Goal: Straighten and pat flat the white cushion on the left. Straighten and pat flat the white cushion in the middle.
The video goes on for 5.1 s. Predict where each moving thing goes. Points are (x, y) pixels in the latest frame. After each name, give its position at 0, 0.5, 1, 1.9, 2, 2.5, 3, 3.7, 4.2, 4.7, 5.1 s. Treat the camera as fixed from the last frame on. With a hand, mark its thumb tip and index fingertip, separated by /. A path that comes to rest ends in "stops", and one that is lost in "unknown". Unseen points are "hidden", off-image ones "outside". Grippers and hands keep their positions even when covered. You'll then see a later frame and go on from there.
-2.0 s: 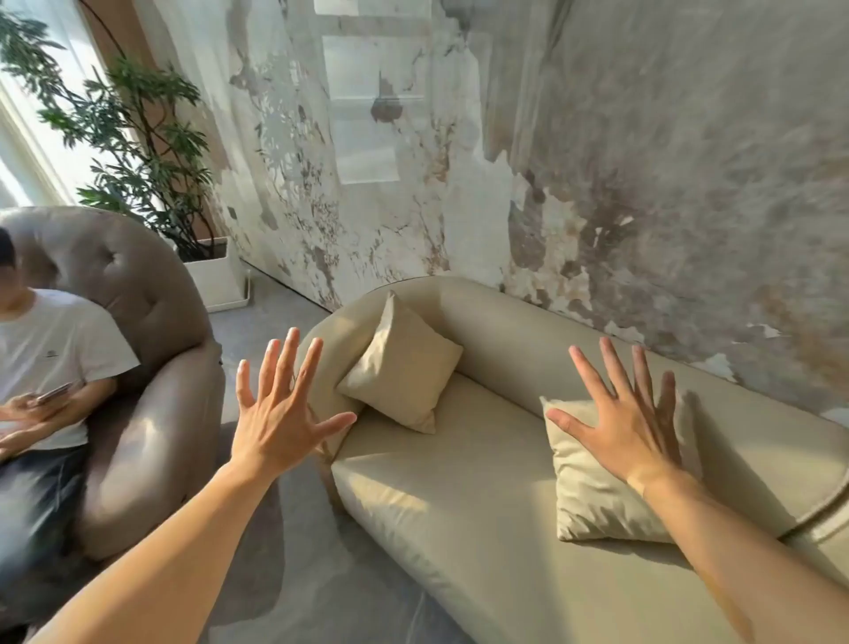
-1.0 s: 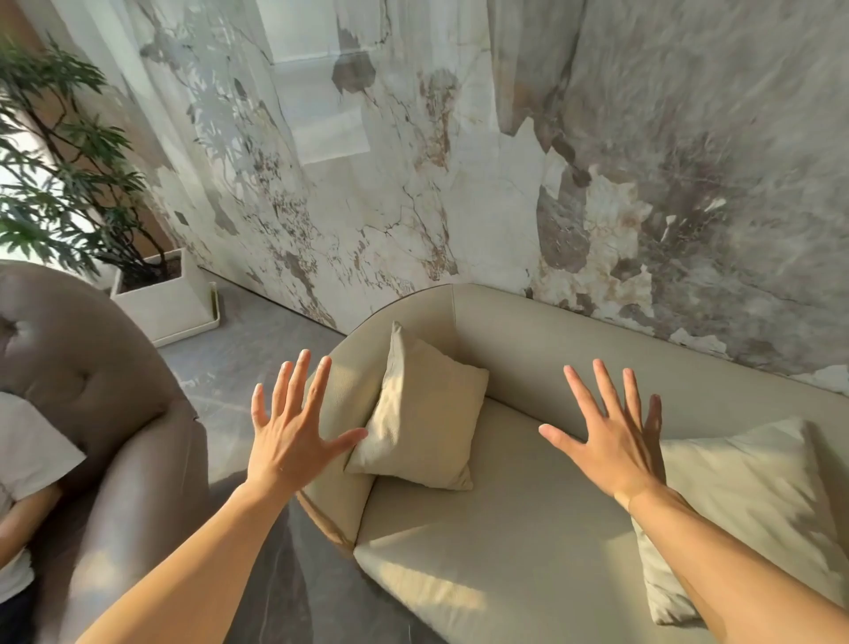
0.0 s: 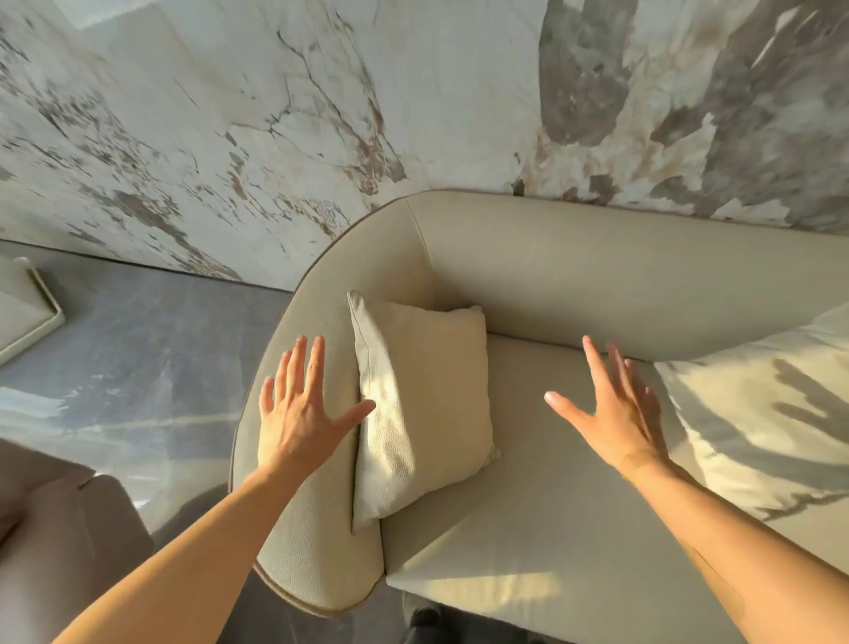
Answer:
white square cushion: (422, 402) (422, 402) (419, 402) (479, 360) (497, 342) (512, 327) (503, 331) (490, 330) stops
left hand: (371, 399)/(315, 335) (414, 374)/(358, 344) (415, 371)/(362, 342) (457, 358)/(438, 329) (462, 346)/(443, 314) (466, 326)/(451, 301) (453, 323)/(434, 307) (483, 341)/(445, 292) (678, 385)/(613, 308) outside/(836, 378) outside/(832, 394)
right hand: (552, 393)/(588, 339) (484, 371)/(507, 357) (472, 351)/(484, 350) (557, 347)/(566, 345) (569, 339)/(578, 338) (569, 339)/(579, 339) (561, 341)/(570, 343) (637, 364)/(676, 339) outside outside outside

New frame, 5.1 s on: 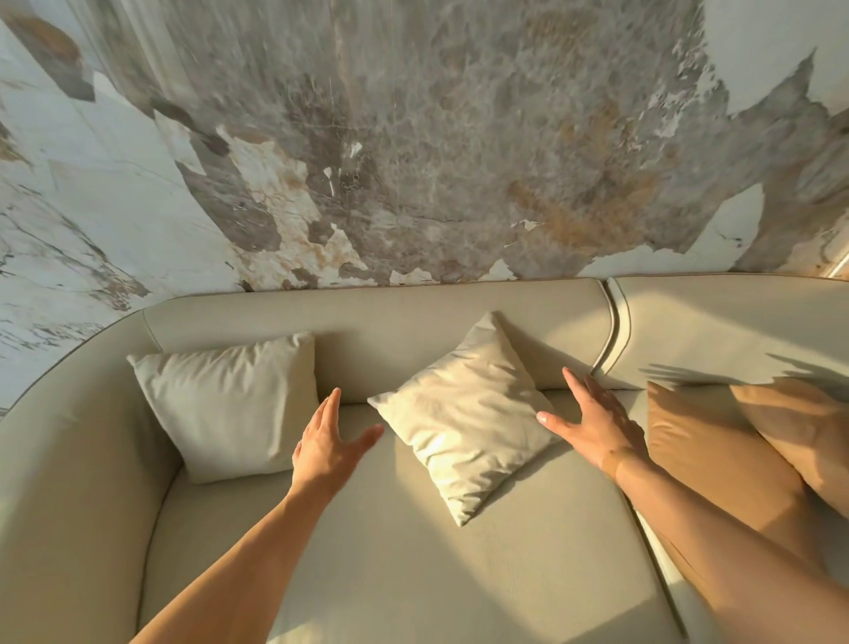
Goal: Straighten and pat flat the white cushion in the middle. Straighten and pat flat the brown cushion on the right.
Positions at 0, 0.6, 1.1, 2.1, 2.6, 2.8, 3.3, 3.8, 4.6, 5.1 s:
white square cushion: (467, 417) (467, 417) (467, 417) (476, 411) (468, 391) (466, 388) (459, 384) (458, 386) (449, 385) (449, 385)
left hand: (379, 424)/(335, 388) (427, 437)/(379, 412) (434, 424)/(386, 418) (451, 411)/(400, 406) (447, 394)/(397, 366) (441, 395)/(389, 362) (431, 391)/(384, 358) (429, 387)/(384, 354) (435, 374)/(404, 332) (487, 375)/(461, 307)
right hand: (539, 413)/(568, 367) (543, 408)/(559, 368) (512, 393)/(527, 362) (509, 379)/(533, 359) (510, 378)/(542, 362) (505, 381)/(530, 370) (496, 378)/(522, 369) (490, 375)/(522, 369) (507, 376)/(524, 338) (598, 402)/(628, 353)

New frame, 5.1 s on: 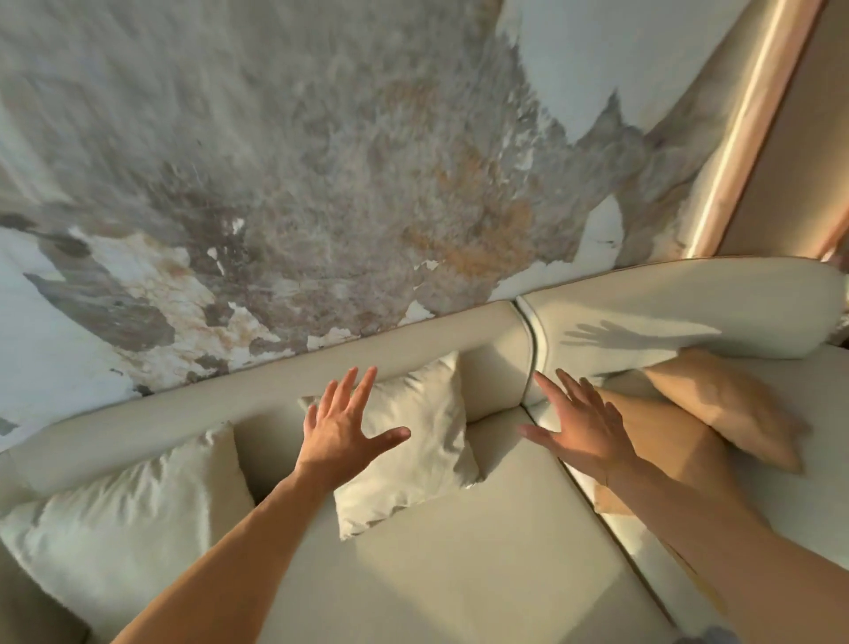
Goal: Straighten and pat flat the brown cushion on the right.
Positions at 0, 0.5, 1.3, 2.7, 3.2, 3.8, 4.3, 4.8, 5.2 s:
brown square cushion: (730, 402) (730, 402) (730, 402) (730, 402) (730, 402) (730, 402) (724, 405) (752, 392) (756, 339)
left hand: (407, 428)/(371, 363) (627, 421)/(576, 349) (800, 390)/(722, 341) (844, 356)/(775, 337) (792, 364)/(737, 354) (725, 376)/(676, 375) (714, 380)/(662, 376) (766, 354)/(711, 335) (773, 333)/(720, 298)
right hand: (521, 424)/(536, 369) (820, 435)/(835, 376) outside outside outside/(847, 322) (754, 361)/(746, 359) (740, 365)/(727, 371) (796, 348)/(786, 357) (834, 318)/(823, 311)

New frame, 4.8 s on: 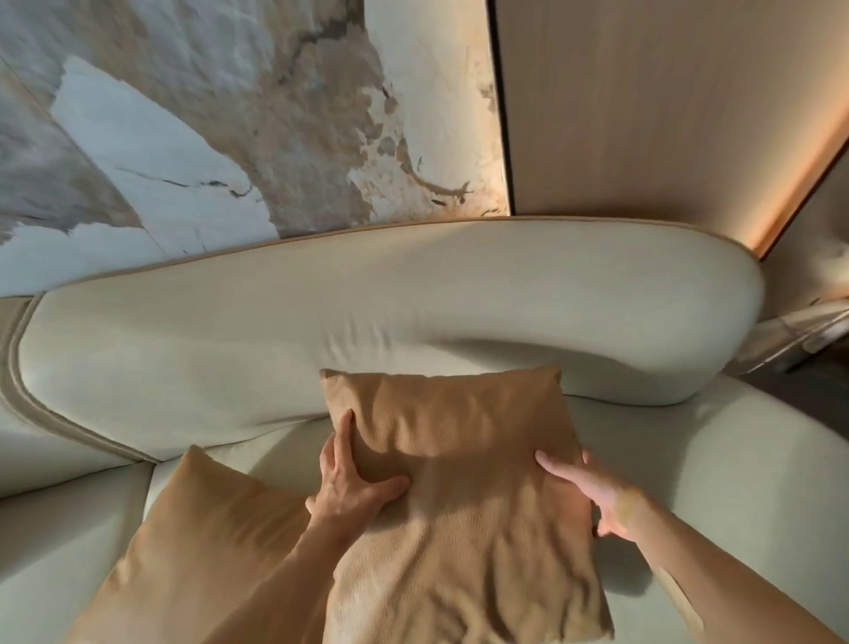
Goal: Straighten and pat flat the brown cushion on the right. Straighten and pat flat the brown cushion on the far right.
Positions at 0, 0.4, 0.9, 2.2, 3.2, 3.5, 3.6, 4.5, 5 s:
brown square cushion: (462, 511) (521, 398) (536, 387) (521, 375) stops
brown square cushion: (199, 558) (199, 558) (199, 558) (199, 558) (199, 558) outside outside (107, 491) (183, 449)
left hand: (411, 482)/(352, 407) (462, 424)/(386, 326) (483, 413)/(419, 321) (309, 472)/(235, 427) (125, 592)/(89, 545) (141, 598)/(138, 537) (144, 600)/(138, 533) (72, 530)/(3, 471) (89, 485)/(47, 463)
right hand: (532, 452)/(562, 442) (611, 404)/(637, 365) (612, 401)/(643, 369) (470, 453)/(517, 419) (282, 574)/(366, 526) (257, 599)/(359, 538) (255, 600)/(359, 537) (195, 467)/(283, 371) (212, 427)/(273, 342)

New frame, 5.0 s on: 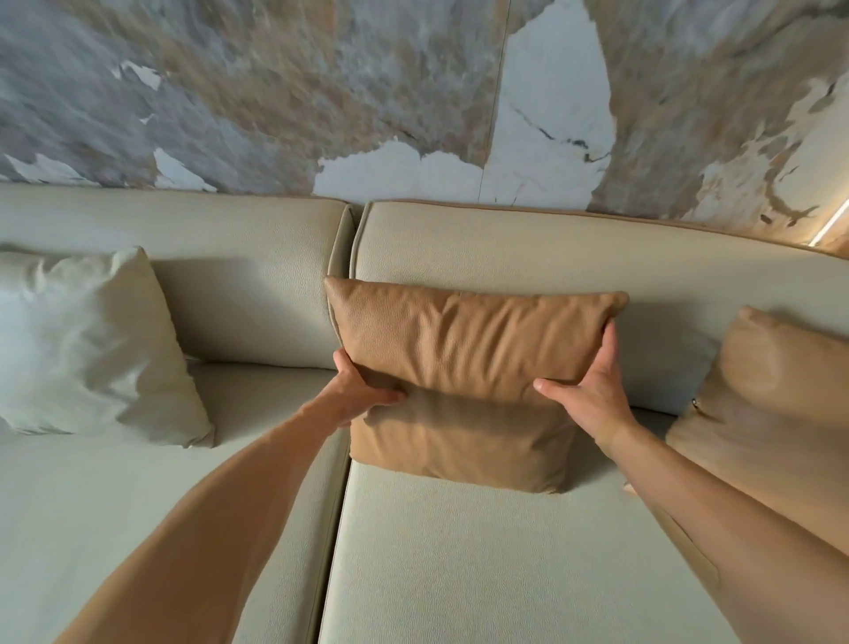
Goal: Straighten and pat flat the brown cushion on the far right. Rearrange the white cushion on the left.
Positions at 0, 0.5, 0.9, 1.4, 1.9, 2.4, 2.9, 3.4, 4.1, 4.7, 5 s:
brown square cushion: (467, 388) (467, 382) (460, 365) (460, 365) (460, 365) (460, 365) (460, 365) (460, 365) (460, 365) (460, 365) hidden
left hand: (403, 394)/(353, 358) (397, 396)/(349, 349) (367, 410)/(307, 323) (18, 590)/outside unknown
right hand: (532, 383)/(605, 321) (543, 399)/(604, 333) (578, 454)/(634, 337) outside/(774, 234) unknown

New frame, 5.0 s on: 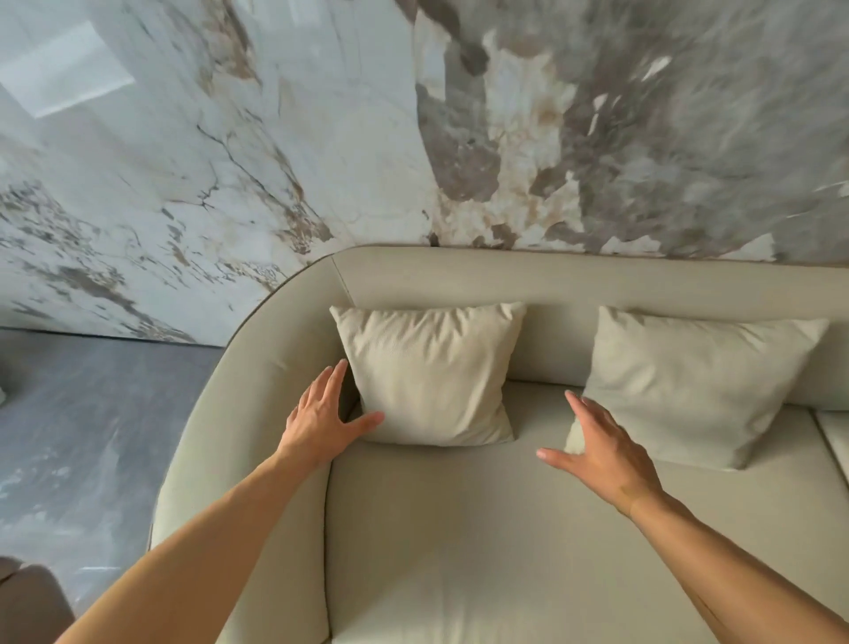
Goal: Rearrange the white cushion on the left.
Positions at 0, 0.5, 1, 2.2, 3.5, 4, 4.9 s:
white square cushion: (431, 374) (431, 374) (432, 360) (420, 359) (416, 360) (425, 363) (418, 366)
left hand: (382, 415)/(339, 360) (393, 439)/(355, 399) (399, 430)/(375, 396) (370, 372)/(349, 355) (352, 361)/(338, 338) (371, 360)/(344, 337) (378, 375)/(342, 331)
right hand: (537, 451)/(571, 391) (480, 440)/(516, 394) (466, 432)/(486, 397) (469, 375)/(493, 347) (469, 365)/(501, 342) (472, 351)/(495, 344) (465, 394)/(487, 353)

